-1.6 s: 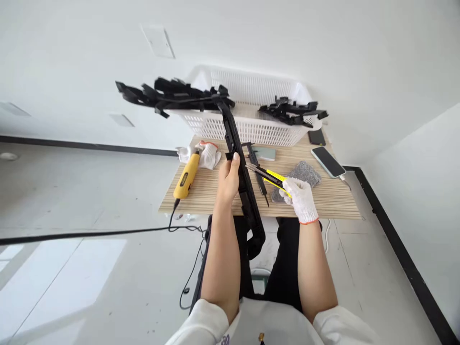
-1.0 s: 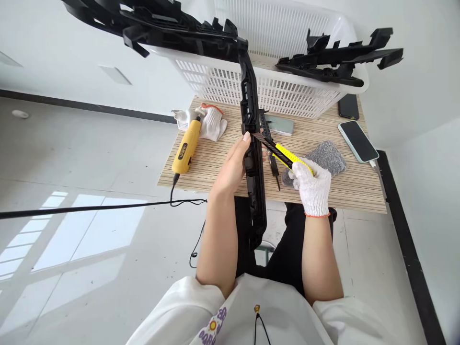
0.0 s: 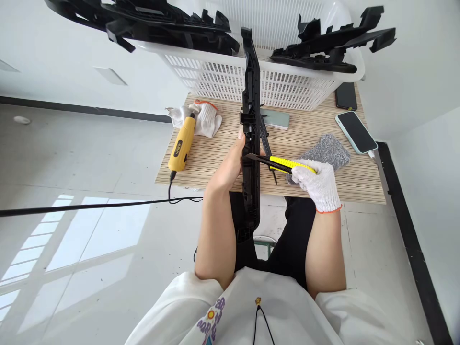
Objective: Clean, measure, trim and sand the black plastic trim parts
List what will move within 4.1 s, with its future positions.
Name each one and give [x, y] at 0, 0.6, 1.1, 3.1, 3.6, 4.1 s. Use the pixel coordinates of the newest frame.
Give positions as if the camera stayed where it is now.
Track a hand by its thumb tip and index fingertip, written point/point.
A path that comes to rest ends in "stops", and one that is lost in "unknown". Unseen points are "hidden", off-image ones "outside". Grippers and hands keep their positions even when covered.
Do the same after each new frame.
long black plastic trim part: [252, 132] [252, 133] [250, 111] [262, 106] stops
yellow utility knife: [282, 164] [284, 158] [285, 160] [286, 153] stops
left hand: [240, 129]/[259, 141] [262, 169]/[264, 142] [245, 134]/[252, 132] unknown
right hand: [292, 166]/[289, 164] [293, 163]/[291, 164] [293, 166]/[292, 165] [297, 157]/[296, 158] stops

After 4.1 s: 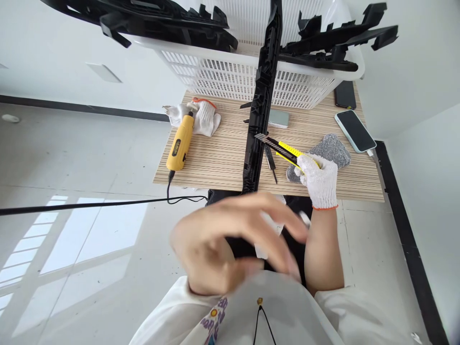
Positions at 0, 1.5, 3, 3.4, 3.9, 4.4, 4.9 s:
long black plastic trim part: [262, 103] [249, 98] [248, 93] [246, 90] [238, 90] [242, 90] [242, 89]
yellow utility knife: [286, 150] [286, 161] stops
right hand: [298, 157]/[296, 158] [297, 165]/[293, 165] [293, 167]/[291, 166] stops

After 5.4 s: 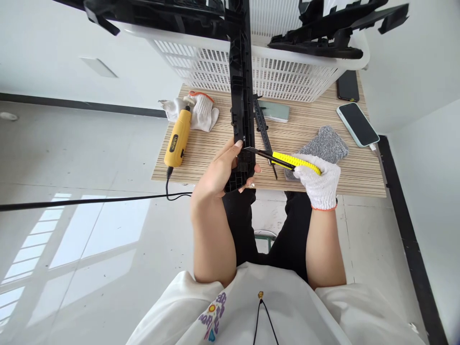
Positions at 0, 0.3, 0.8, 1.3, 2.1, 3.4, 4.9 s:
long black plastic trim part: [241, 81] [244, 77] [221, 67] [219, 57] [217, 40] [219, 10] [262, 42]
yellow utility knife: [283, 160] [292, 155] [296, 156] [287, 154] hidden hidden [311, 141]
green and white sanding block: [275, 112] [275, 112] [275, 112] [275, 112] [275, 112] [286, 110] [266, 139]
left hand: [250, 140]/[252, 142] [248, 145]/[252, 140] [251, 157]/[254, 133] [247, 138]/[242, 121] [236, 142]/[241, 133] [246, 145]/[241, 127] [254, 152]/[254, 139]
right hand: [295, 165]/[292, 157] [304, 161]/[300, 155] [307, 162]/[303, 157] [297, 160]/[293, 155] unknown

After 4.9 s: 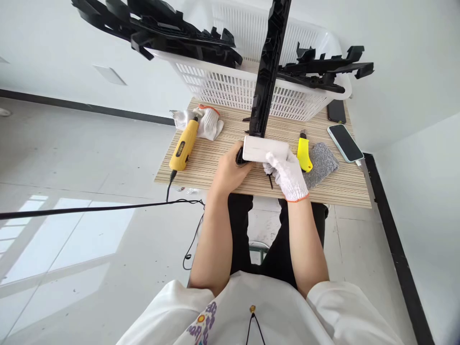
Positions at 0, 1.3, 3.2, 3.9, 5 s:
long black plastic trim part: [266, 75] [276, 76] [270, 78] [259, 70] [275, 71]
green and white sanding block: [265, 150] [250, 172] [269, 150] [272, 149] [259, 155]
left hand: [254, 161]/[254, 150] [264, 167]/[258, 157] [264, 163]/[257, 155] [264, 166]/[257, 153] [262, 168]/[257, 162]
right hand: [267, 150]/[269, 147] [265, 156]/[257, 156] [294, 140]/[275, 155] [269, 155]/[267, 140] [259, 162]/[258, 143]

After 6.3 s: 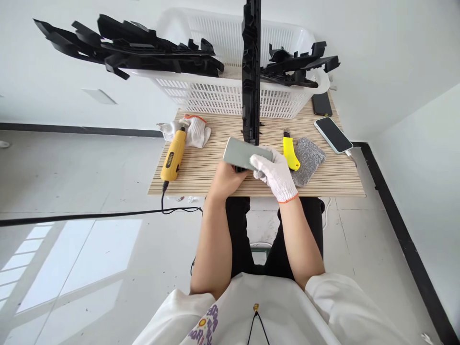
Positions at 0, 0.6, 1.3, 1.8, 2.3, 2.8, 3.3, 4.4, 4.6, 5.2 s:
long black plastic trim part: [251, 79] [252, 80] [258, 90] [257, 92] [257, 93] [257, 93] stops
green and white sanding block: [248, 156] [252, 151] [271, 146] [271, 140] [255, 161] [259, 149] [258, 138] [257, 145] [256, 148] [257, 141]
left hand: [255, 168]/[249, 161] [257, 166]/[250, 157] [253, 176]/[242, 155] [253, 166]/[252, 159] [258, 174]/[253, 167] stops
right hand: [247, 160]/[249, 154] [258, 147]/[260, 151] [276, 148]/[272, 146] [276, 150]/[282, 136] [268, 146]/[265, 155] [262, 127]/[265, 136] [248, 134]/[256, 126] [250, 139]/[255, 132] [248, 140]/[255, 135] [250, 139]/[257, 129]

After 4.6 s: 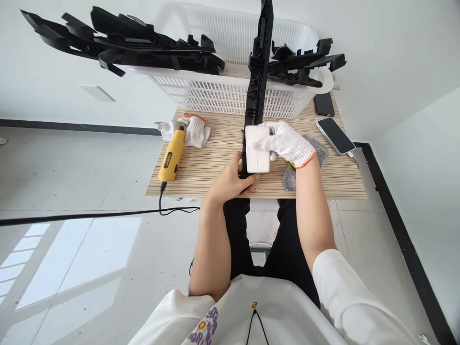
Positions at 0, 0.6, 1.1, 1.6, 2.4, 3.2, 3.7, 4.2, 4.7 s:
green and white sanding block: [257, 149] [258, 141] [258, 151] [258, 150] [259, 137] [262, 132] [261, 132] [263, 128] [261, 146]
right hand: [249, 141]/[256, 135] [250, 140]/[259, 129] [248, 144]/[254, 131] [249, 144]/[256, 137] [252, 139]/[259, 132] [251, 132]/[262, 134] [251, 135]/[261, 135] [252, 131]/[260, 130] [256, 136]/[262, 136]

